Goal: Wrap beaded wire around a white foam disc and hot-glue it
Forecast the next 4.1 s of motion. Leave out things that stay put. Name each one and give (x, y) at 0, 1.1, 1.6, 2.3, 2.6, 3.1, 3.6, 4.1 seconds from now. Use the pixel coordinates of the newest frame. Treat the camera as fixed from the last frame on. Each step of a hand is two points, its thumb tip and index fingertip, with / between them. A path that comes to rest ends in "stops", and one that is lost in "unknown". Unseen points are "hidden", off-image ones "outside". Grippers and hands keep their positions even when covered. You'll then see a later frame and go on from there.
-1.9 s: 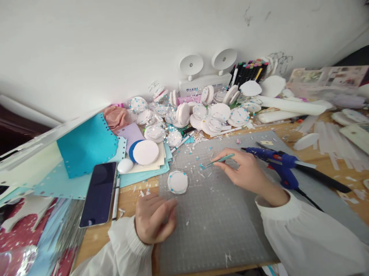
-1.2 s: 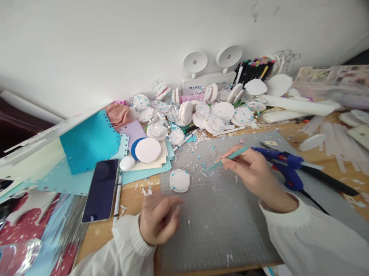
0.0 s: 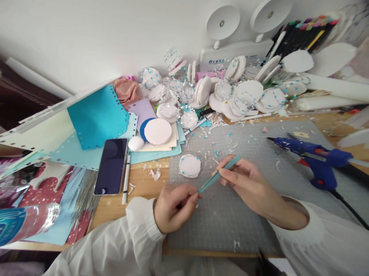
teal tweezers: (220, 173) (227, 220) (203, 222) (195, 224) stops
small blue bead: (199, 192) (191, 186) (190, 183) (199, 188) (198, 187) (202, 193) stops
left hand: (197, 196)/(202, 201) (199, 200)/(196, 224) (201, 200)/(189, 219) (208, 209)/(198, 223) (206, 209)/(195, 223) (204, 213)/(195, 226) (203, 215)/(190, 225) (202, 213)/(194, 227)
right hand: (221, 170)/(220, 171) (230, 218)/(216, 219) (217, 243)/(197, 228) (236, 199)/(230, 198) (204, 186)/(204, 189) (203, 192)/(206, 196) (204, 192)/(208, 199) (204, 194)/(207, 201)

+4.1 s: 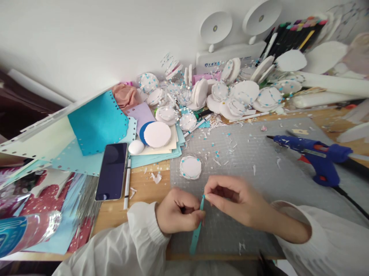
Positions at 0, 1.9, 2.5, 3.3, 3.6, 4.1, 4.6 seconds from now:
teal tweezers: (198, 225) (192, 219) (194, 222) (197, 214) (197, 214) (196, 219) (196, 223)
blue hot glue gun: (315, 153) (315, 153) (347, 146) (259, 154) (265, 155) (269, 154) (273, 157)
small blue bead: (204, 195) (198, 182) (200, 185) (202, 187) stops
left hand: (205, 215)/(197, 230) (207, 202)/(198, 215) (211, 205)/(199, 217) (211, 209)/(198, 223) (210, 208)/(199, 224) (210, 208)/(199, 223) (213, 210)/(199, 223)
right hand: (205, 195)/(210, 203) (325, 172)/(347, 171) (310, 157)/(342, 161) (247, 164)/(260, 169) (251, 166)/(264, 172) (253, 164)/(266, 172) (254, 164)/(269, 174)

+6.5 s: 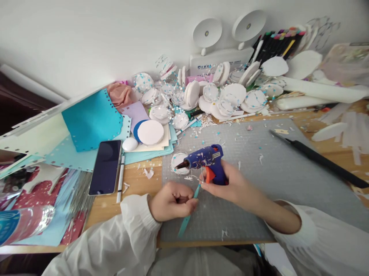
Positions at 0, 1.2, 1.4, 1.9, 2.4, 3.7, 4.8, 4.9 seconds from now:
teal tweezers: (189, 212) (181, 209) (181, 209) (180, 209) (181, 210) hidden (213, 172) (213, 172)
blue hot glue gun: (206, 159) (235, 156) (229, 160) (228, 159) (227, 160) (283, 150) stops
small blue bead: (200, 184) (190, 179) (190, 181) (190, 181) (190, 182) hidden (188, 170) (188, 168)
left hand: (198, 203)/(183, 212) (195, 196)/(185, 212) (194, 198)/(183, 213) (193, 199)/(183, 214) (192, 199)/(183, 214) (201, 197)/(201, 215) (188, 194)/(193, 184) (186, 193)/(191, 181)
right hand: (202, 184)/(205, 177) (226, 167)/(237, 169) (225, 170)/(234, 171) (227, 168)/(234, 171) (227, 168)/(235, 171) (288, 177)/(321, 180) (203, 168)/(207, 171) (203, 170)/(206, 170)

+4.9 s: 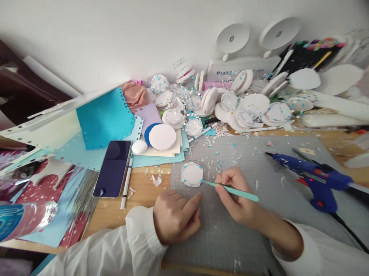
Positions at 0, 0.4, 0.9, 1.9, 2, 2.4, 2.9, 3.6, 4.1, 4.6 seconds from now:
teal tweezers: (231, 190) (228, 195) (227, 200) (227, 193) (229, 196) (228, 197) (245, 201) (263, 164) (265, 166) (263, 189)
left hand: (197, 209)/(204, 197) (193, 202)/(200, 184) (192, 200)/(199, 183) (191, 201)/(199, 186) (190, 200)/(198, 187) (192, 202)/(202, 187) (192, 202)/(200, 189) (193, 206)/(203, 198) (193, 206)/(203, 200) (201, 201)/(208, 197)
right hand: (218, 186)/(223, 187) (215, 192)/(217, 189) (215, 196)/(216, 195) (217, 190)/(218, 189) (217, 191)/(219, 192) (217, 192)/(218, 194) (231, 195)/(237, 196) (253, 163)/(250, 162) (253, 164)/(250, 164) (250, 191)/(256, 191)

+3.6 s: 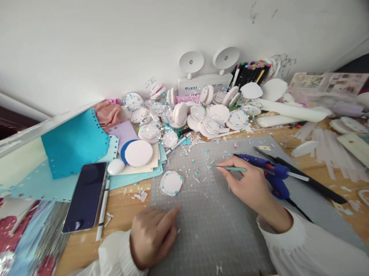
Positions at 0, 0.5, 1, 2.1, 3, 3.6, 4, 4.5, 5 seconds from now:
teal tweezers: (229, 168) (230, 169) (224, 193) (230, 170) (217, 189) (210, 189) (231, 168) stops
left hand: (173, 221)/(182, 210) (173, 221)/(182, 212) (177, 215)/(185, 209) (171, 228)/(184, 231) (186, 243)/(200, 219) (185, 237)/(200, 221) (179, 232)/(192, 226) (181, 241)/(190, 235) (181, 240)/(189, 237)
right hand: (221, 168)/(219, 167) (221, 169)/(219, 169) (216, 196)/(218, 196) (220, 169)/(219, 171) (209, 191)/(210, 192) (203, 190)/(204, 191) (223, 167)/(222, 168) (222, 167)/(221, 167) (220, 166)/(219, 167)

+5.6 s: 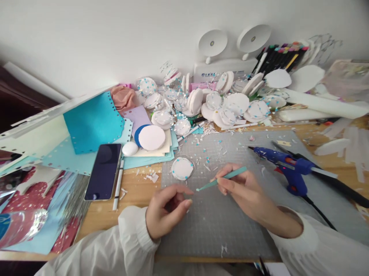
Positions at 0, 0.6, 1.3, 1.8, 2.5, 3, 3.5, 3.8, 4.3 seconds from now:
teal tweezers: (223, 179) (216, 185) (227, 181) (193, 234) (182, 229) (181, 224) stops
blue hot glue gun: (288, 163) (288, 163) (288, 163) (288, 163) (283, 163) (236, 167) (229, 175) stops
small pale bead: (197, 190) (192, 197) (196, 184) (181, 192) (181, 189) (185, 188) (189, 192) stops
left hand: (190, 202)/(192, 198) (191, 200)/(192, 203) (194, 206)/(199, 215) (188, 202)/(182, 225) (186, 200)/(185, 218) (189, 203)/(185, 221) (192, 205)/(182, 226) stops
right hand: (219, 180)/(220, 180) (213, 184)/(213, 185) (219, 185)/(220, 186) (199, 237)/(184, 229) (271, 173)/(288, 174) (228, 176)/(240, 182) (225, 184)/(234, 188) stops

